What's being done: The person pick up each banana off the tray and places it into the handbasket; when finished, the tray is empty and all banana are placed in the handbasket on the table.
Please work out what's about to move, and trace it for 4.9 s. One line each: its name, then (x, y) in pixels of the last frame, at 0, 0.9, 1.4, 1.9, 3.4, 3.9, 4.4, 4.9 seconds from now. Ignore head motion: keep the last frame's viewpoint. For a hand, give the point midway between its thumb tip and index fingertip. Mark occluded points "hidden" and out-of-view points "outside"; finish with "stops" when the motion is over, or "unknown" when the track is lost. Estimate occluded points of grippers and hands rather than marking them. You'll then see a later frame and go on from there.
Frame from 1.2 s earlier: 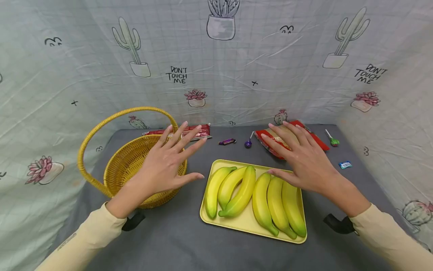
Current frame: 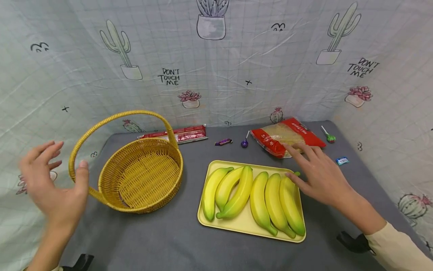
yellow wicker handbasket: (141, 175) (141, 176) (141, 175) (149, 172) stops
yellow banana: (290, 205) (290, 205) (290, 205) (288, 202) (276, 173) (248, 160) (218, 157) (188, 160)
left hand: (66, 151) (84, 177) (83, 175) (96, 171) (97, 174) stops
right hand: (284, 161) (289, 174) (289, 187) (287, 190) (276, 171) (247, 160) (217, 158) (187, 161)

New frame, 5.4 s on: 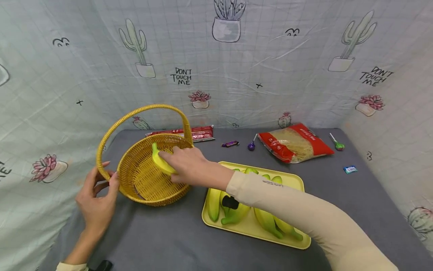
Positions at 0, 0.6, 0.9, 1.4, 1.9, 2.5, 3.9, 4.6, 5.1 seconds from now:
yellow banana: (164, 164) (146, 179) (139, 185) (140, 191) (146, 191) (151, 191) stops
yellow banana: (283, 224) (283, 224) (283, 224) (283, 224) (283, 224) (283, 224) (283, 224) (283, 224) (280, 201)
right hand: (163, 165) (142, 180) (135, 186) (136, 192) (142, 186) (186, 174) (265, 178) (271, 192) (273, 196)

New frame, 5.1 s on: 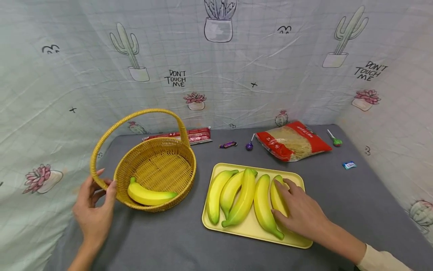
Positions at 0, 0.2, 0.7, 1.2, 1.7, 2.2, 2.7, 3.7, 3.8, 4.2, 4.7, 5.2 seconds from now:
yellow banana: (279, 203) (277, 202) (277, 200) (279, 196) (278, 177) (261, 167) (241, 159) (195, 157) (189, 158) (174, 158) (160, 162) (146, 179)
right hand: (272, 196) (273, 197) (274, 195) (276, 192) (275, 177) (260, 169) (239, 162) (196, 161) (191, 162) (175, 162) (159, 166) (144, 183)

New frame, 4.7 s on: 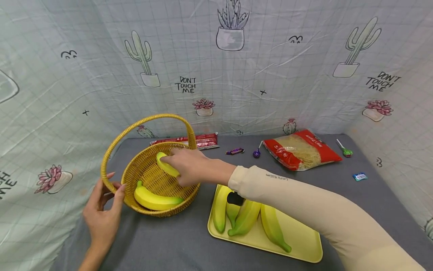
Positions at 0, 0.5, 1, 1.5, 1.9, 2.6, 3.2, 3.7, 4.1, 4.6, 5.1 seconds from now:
yellow banana: (169, 166) (154, 183) (151, 187) (153, 188) (153, 188) (164, 189) stops
right hand: (167, 170) (151, 187) (147, 191) (150, 190) (151, 191) (171, 179) (194, 171) (217, 173) (239, 180) (257, 193) (259, 204)

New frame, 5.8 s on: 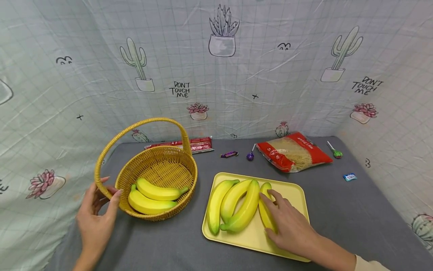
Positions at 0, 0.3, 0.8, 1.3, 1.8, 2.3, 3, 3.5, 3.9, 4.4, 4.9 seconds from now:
yellow banana: (267, 213) (269, 210) (271, 208) (272, 205) (273, 199) (271, 191) (244, 180) (224, 169) (212, 167) (191, 167) (172, 163)
right hand: (261, 213) (267, 211) (266, 210) (270, 208) (273, 203) (271, 195) (249, 186) (228, 175) (215, 172) (195, 171) (175, 168)

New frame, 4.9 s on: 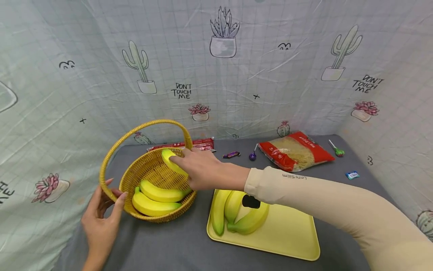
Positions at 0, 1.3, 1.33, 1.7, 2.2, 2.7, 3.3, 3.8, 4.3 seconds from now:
yellow banana: (175, 163) (159, 175) (159, 175) (159, 181) (160, 181) (165, 181) (171, 182) stops
right hand: (179, 168) (156, 177) (156, 178) (156, 181) (156, 181) (163, 181) (191, 179) (222, 186) (242, 187)

